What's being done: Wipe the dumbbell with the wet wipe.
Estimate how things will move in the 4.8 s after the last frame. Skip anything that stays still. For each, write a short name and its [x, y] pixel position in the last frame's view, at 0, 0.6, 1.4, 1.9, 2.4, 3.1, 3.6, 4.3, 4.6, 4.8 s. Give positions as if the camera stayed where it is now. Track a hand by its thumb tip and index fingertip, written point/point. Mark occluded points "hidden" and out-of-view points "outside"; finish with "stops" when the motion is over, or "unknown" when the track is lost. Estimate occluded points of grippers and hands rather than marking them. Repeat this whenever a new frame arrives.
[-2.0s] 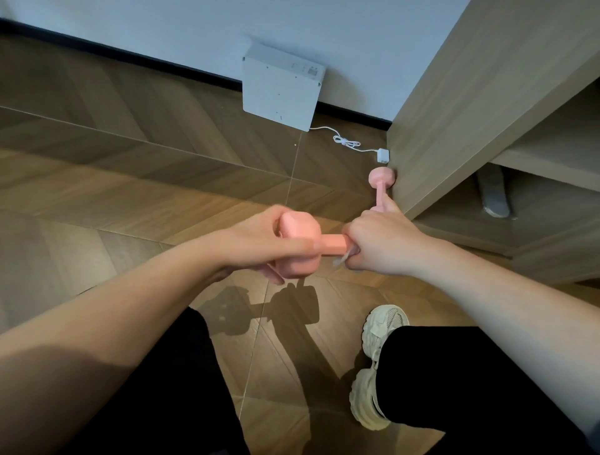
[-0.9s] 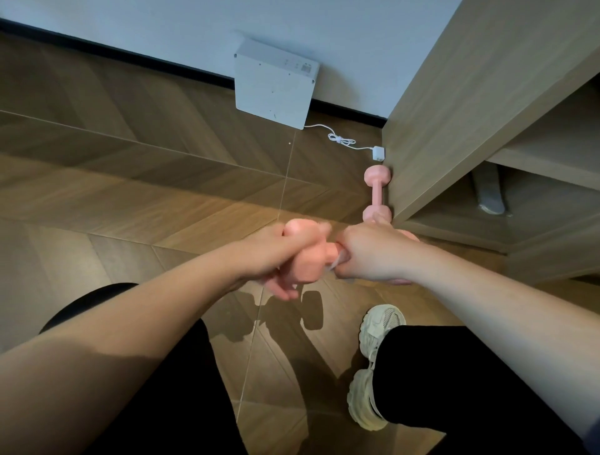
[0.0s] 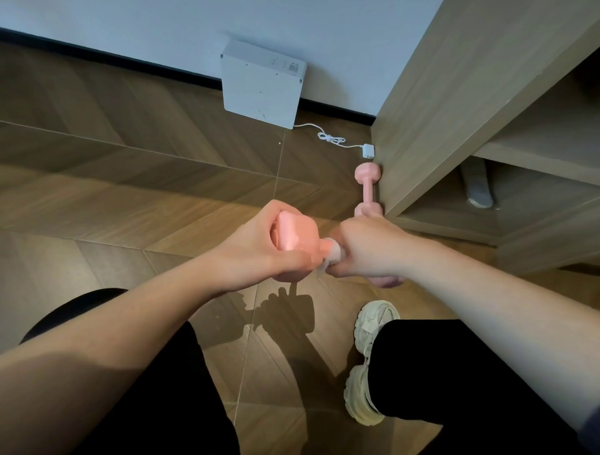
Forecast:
pink dumbbell: [337, 250] [345, 241] [349, 249] [344, 249] [352, 185] [354, 171] [366, 167] [356, 164] [349, 173] [347, 171]
white wet wipe: [332, 254] [328, 246] hidden hidden [372, 165] [374, 150] [391, 148] [380, 149] [371, 145] [347, 159]
left hand: [319, 261]/[307, 217] [323, 274]/[303, 212] [328, 278]/[318, 216] [309, 225]/[280, 191] [312, 206]/[325, 225] [322, 190]/[314, 189] [281, 143]/[302, 164] [328, 197]/[304, 160] [328, 184]/[309, 180] [317, 177]/[305, 180]
right hand: [327, 261]/[345, 257] [323, 250]/[343, 252] [320, 251]/[328, 255] [312, 241]/[319, 244] [343, 154]/[353, 151] [352, 131]/[366, 121] [373, 125]/[382, 109] [360, 128]/[368, 116] [340, 143]/[344, 138] [309, 161]/[318, 163]

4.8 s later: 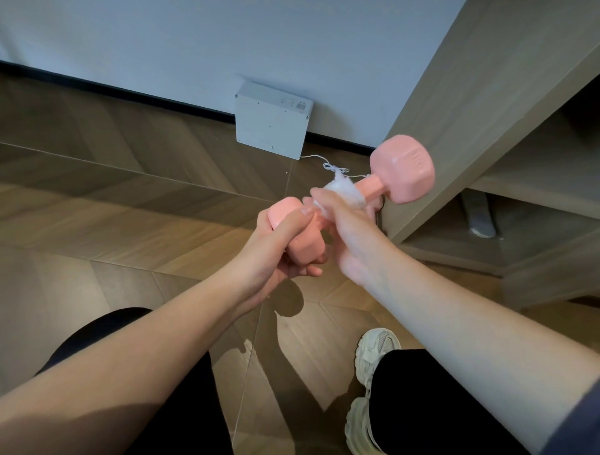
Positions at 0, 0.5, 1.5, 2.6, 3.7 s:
pink dumbbell: [343, 202] [322, 172] [308, 217] [327, 261] [326, 278]
white wet wipe: [343, 191] [322, 191] [314, 218] [323, 280] [301, 279]
left hand: [314, 207]/[306, 209] [282, 183]/[301, 198] [291, 217]/[269, 207] [323, 264]/[305, 222] [296, 264]/[297, 222]
right hand: [309, 192]/[317, 195] [323, 191]/[311, 196] [308, 225]/[304, 206] [310, 257]/[335, 264] [289, 269]/[302, 277]

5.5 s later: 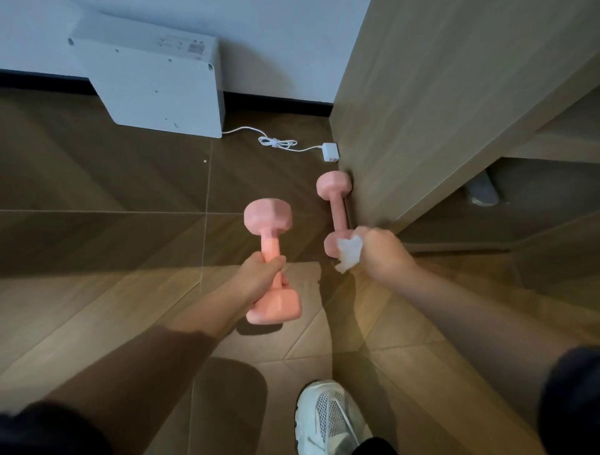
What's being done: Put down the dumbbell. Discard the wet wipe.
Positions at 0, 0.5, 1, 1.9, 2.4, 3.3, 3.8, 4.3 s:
pink dumbbell: [271, 255] [289, 229] [303, 209] [307, 209] [306, 208] [282, 184] [282, 184] hidden
white wet wipe: [349, 252] [343, 255] [344, 255] [352, 261] [355, 255] [95, 265] hidden hidden
right hand: [348, 250]/[357, 245] [345, 258]/[348, 241] [353, 253]/[341, 234] [351, 265]/[346, 249] [365, 253]/[350, 232] [118, 242]/[109, 245] unknown

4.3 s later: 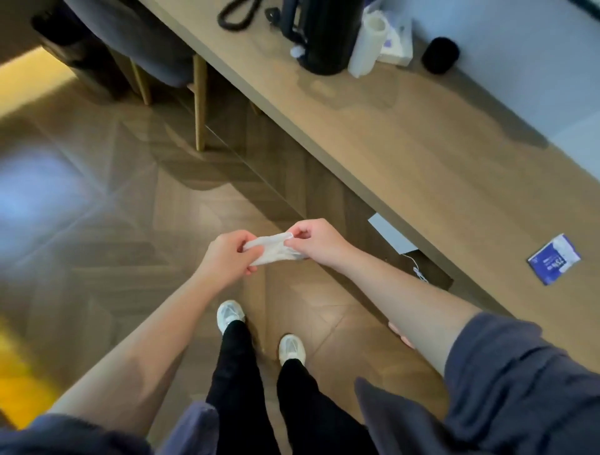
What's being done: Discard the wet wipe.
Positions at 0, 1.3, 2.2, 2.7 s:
white wet wipe: [274, 249] outside outside outside
left hand: [255, 251]/[258, 253] outside outside outside
right hand: [289, 243]/[286, 244] outside outside outside

